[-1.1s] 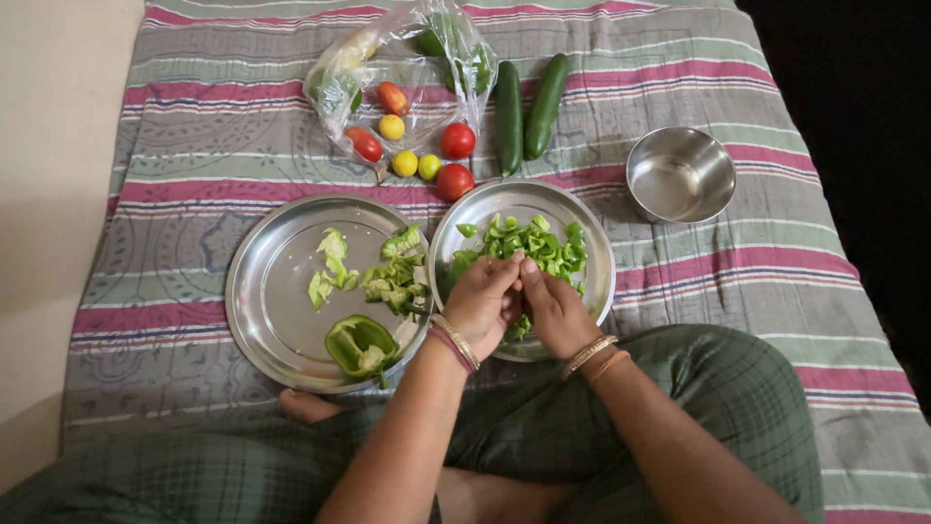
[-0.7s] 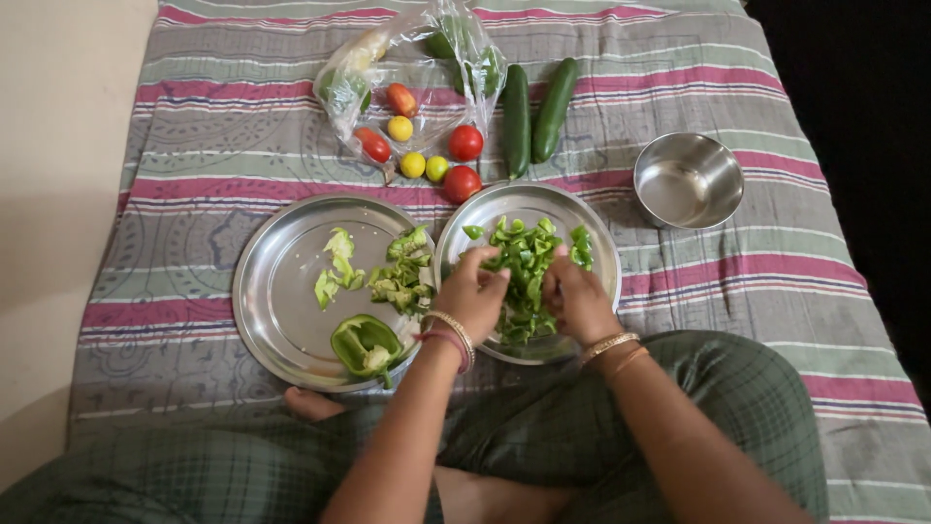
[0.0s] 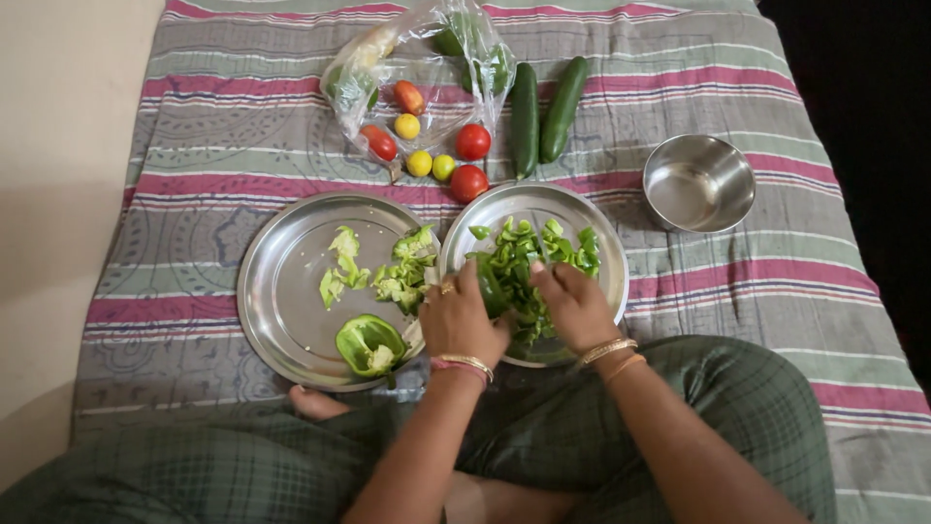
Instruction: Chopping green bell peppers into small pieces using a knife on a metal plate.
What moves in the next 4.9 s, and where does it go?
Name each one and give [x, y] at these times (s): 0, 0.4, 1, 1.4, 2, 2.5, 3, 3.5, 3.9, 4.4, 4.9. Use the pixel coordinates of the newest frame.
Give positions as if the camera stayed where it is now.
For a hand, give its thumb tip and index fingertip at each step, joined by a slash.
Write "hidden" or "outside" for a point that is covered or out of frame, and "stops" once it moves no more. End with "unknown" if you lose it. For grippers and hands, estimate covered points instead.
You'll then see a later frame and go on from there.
small kitchen knife: hidden [499, 269] hidden hidden hidden hidden hidden [461, 234] [460, 228] [460, 225] [478, 219]
small pale green pepper scrap: hidden hidden hidden hidden hidden hidden hidden [353, 257] [411, 256] [406, 262] [417, 265]
left hand: [508, 317]/[468, 260] [374, 292]/[371, 278] [335, 260]/[338, 245] [303, 253]/[310, 240] [342, 248]/[338, 248] [386, 268]/[351, 247] [377, 298]/[385, 286] [357, 265]/[363, 245] [408, 274]/[406, 256] [402, 276]/[409, 252] [400, 272]/[409, 226]
right hand: [540, 269]/[534, 290] [489, 294]/[500, 292] [433, 254]/[439, 243] [417, 246]/[417, 239] [415, 245]/[411, 240] [427, 281]/[422, 265] [422, 281]/[422, 264] [430, 270]/[424, 260] [426, 265]/[425, 260] [423, 269]/[421, 258] [434, 268]/[451, 261]

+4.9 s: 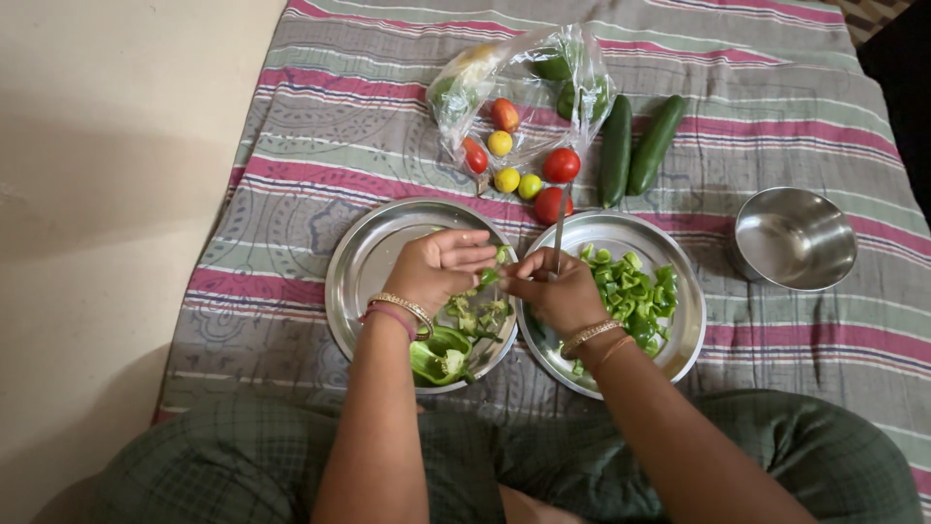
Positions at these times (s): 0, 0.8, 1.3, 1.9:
small kitchen knife: [559, 239] hidden hidden [540, 265]
large stemless green bell pepper section: hidden hidden [553, 304] [501, 282]
left hand: [472, 281]/[485, 236] [578, 324]/[582, 275] [565, 327]/[550, 281] [479, 234]/[502, 241]
right hand: [507, 281]/[526, 277] [653, 297]/[662, 289] [611, 305]/[610, 297] [556, 280]/[563, 282]

